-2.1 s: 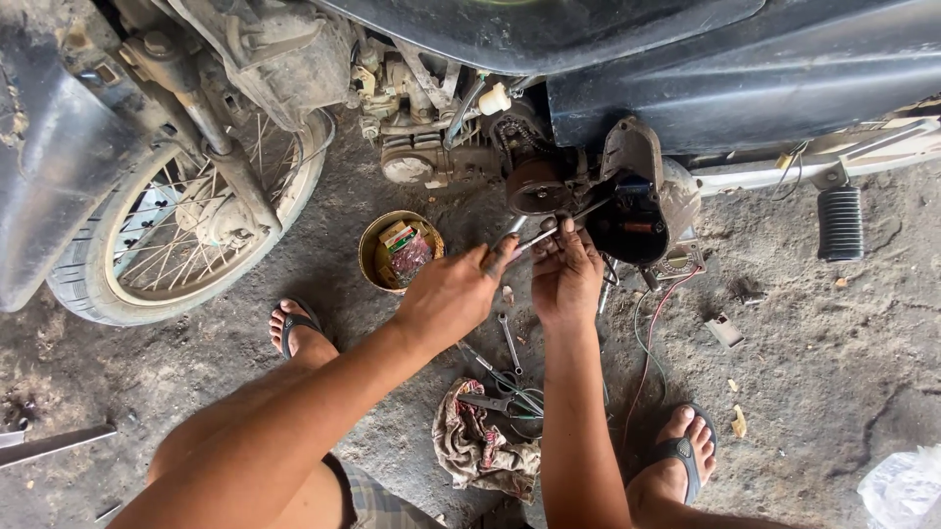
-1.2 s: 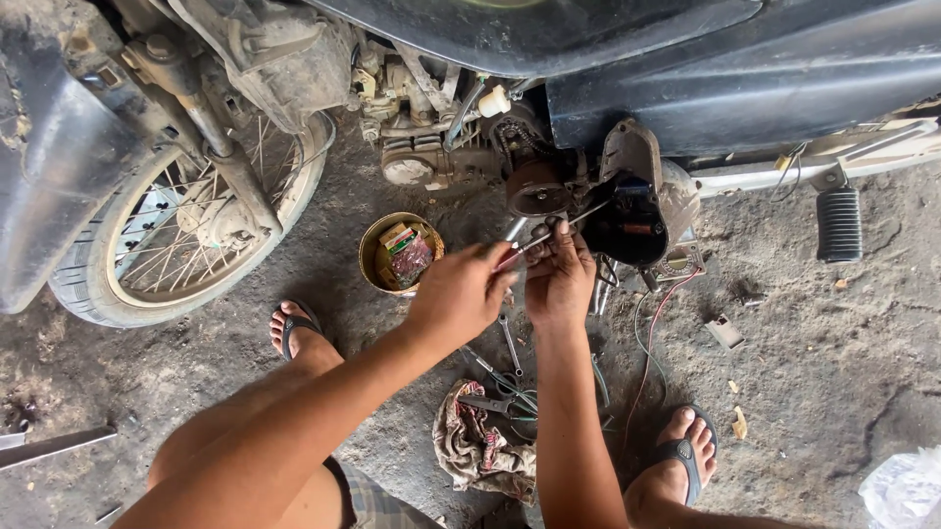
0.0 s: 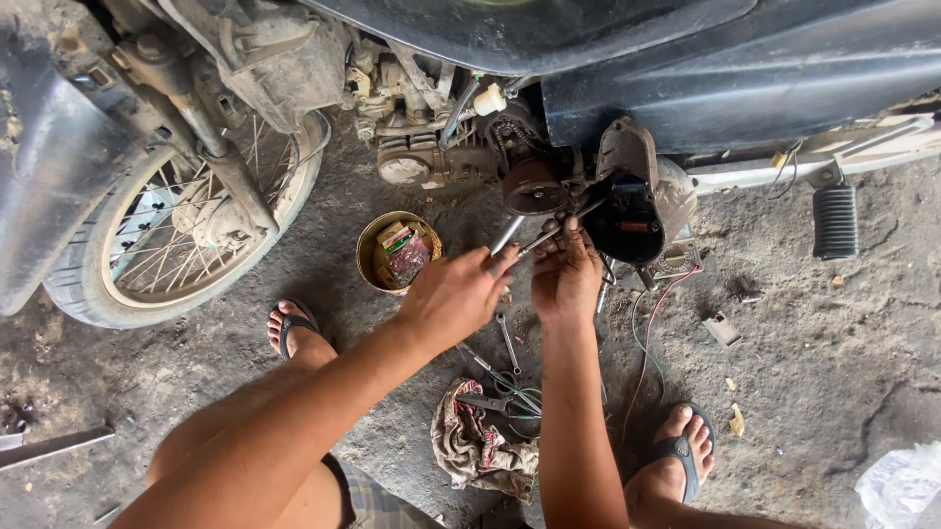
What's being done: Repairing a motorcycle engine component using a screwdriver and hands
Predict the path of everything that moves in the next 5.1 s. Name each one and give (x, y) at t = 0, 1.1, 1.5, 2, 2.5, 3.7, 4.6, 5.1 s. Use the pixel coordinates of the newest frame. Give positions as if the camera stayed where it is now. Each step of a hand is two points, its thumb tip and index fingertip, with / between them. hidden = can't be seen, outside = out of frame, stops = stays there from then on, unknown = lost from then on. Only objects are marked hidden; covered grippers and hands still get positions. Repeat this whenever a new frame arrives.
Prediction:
left hand: (504, 275)/(502, 258) (515, 273)/(509, 270) (511, 277)/(511, 271) (510, 276)/(508, 269) (515, 278)/(520, 247) (515, 275)/(515, 269) (518, 270)/(519, 271) (512, 275)/(506, 264)
right hand: (576, 221)/(566, 219) (580, 224)/(576, 227) (582, 222)/(582, 224) (591, 217)/(608, 217) (593, 215)/(604, 212) stops

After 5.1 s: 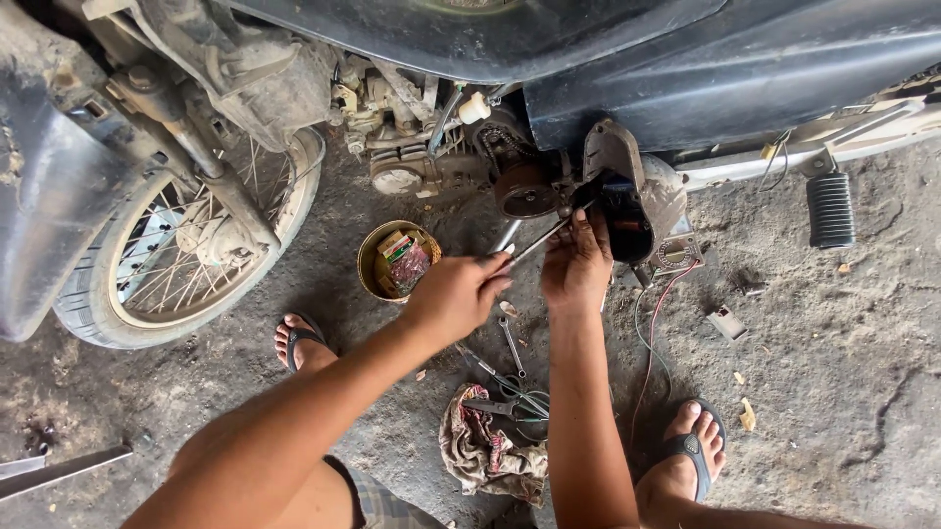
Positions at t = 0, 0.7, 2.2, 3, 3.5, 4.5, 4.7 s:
left hand: (505, 275)/(500, 265) (506, 274)/(510, 260) (505, 251)/(515, 264) (506, 274)/(504, 261) (505, 268)/(504, 261) (507, 278)/(502, 256) (507, 267)/(509, 262)

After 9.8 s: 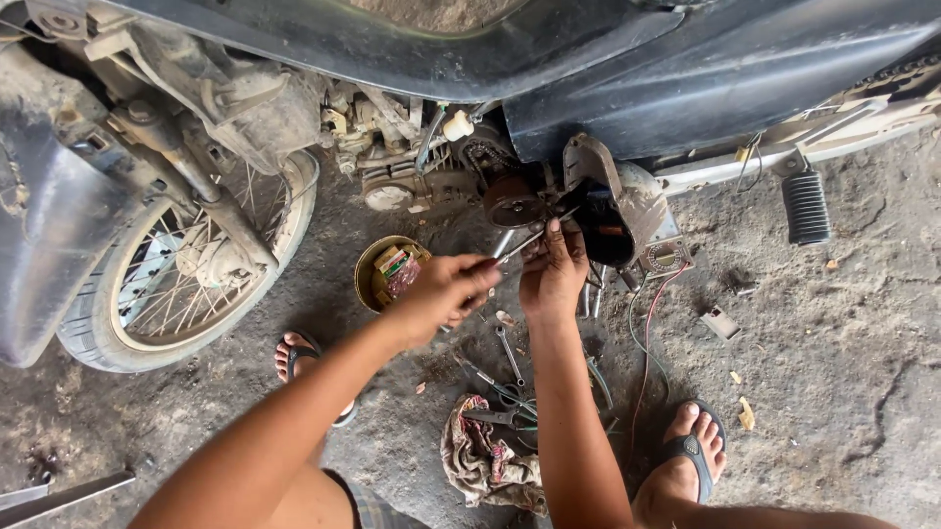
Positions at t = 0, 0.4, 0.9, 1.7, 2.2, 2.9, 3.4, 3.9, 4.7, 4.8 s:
left hand: (495, 270)/(499, 266) (489, 275)/(482, 263) (486, 271)/(489, 251) (479, 286)/(483, 274) (477, 286)/(483, 275) (478, 288)/(483, 276) (476, 288)/(484, 278) (484, 267)/(489, 273) (482, 271)/(479, 254) (487, 268)/(488, 256)
right hand: (556, 224)/(565, 224) (543, 235)/(542, 237) (557, 217)/(560, 220) (556, 228)/(571, 215) stops

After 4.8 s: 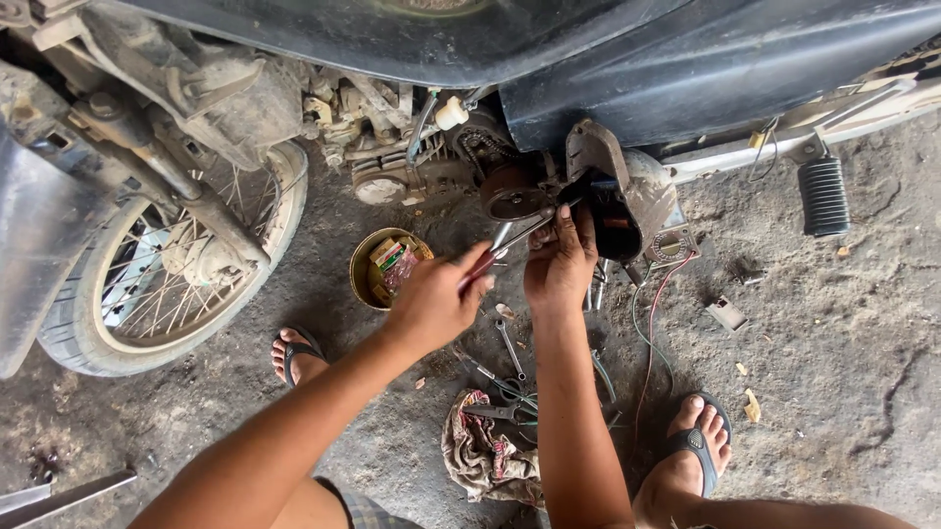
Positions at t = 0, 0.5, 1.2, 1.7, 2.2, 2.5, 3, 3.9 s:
left hand: (485, 266)/(486, 252) (490, 264)/(494, 259) (487, 265)/(493, 263) (489, 265)/(498, 265) (498, 251)/(504, 273) (499, 273)/(498, 257) (494, 277)/(488, 263) (499, 272)/(504, 292)
right hand: (571, 210)/(581, 205) (566, 213)/(570, 201) (571, 214)/(578, 203) (574, 210)/(577, 207) (566, 215)/(567, 219) (572, 212)/(566, 218) (580, 209)/(574, 216) (582, 206)/(578, 215)

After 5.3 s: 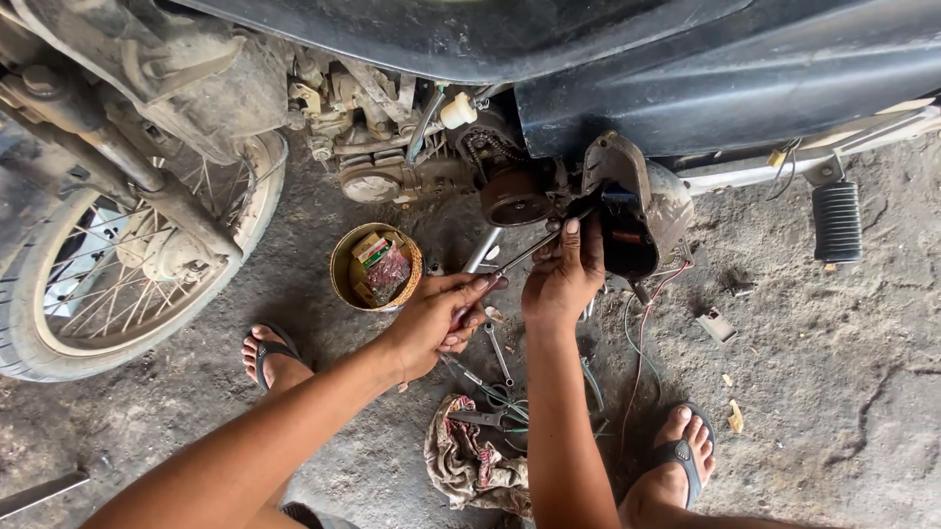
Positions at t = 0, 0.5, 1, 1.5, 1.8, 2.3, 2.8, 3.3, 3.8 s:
red-handled screwdriver: (516, 260) (518, 262) (519, 256) (521, 258) (521, 252) (531, 276) (520, 262) (524, 259) (517, 264)
left hand: (481, 280)/(495, 286) (495, 280)/(505, 287) (495, 277)/(506, 289) (498, 272)/(503, 292) (495, 277)/(492, 267) (532, 287)/(535, 294) (512, 269)/(509, 256) (501, 284)/(493, 271) (499, 278)/(499, 275)
right hand: (579, 224)/(589, 216) (587, 221)/(595, 216) (652, 245)/(646, 247) (628, 220)/(667, 163) (638, 231)/(669, 159) (646, 238)/(671, 164) (647, 236)/(666, 161) (644, 232)/(666, 162) (639, 235)/(663, 161)

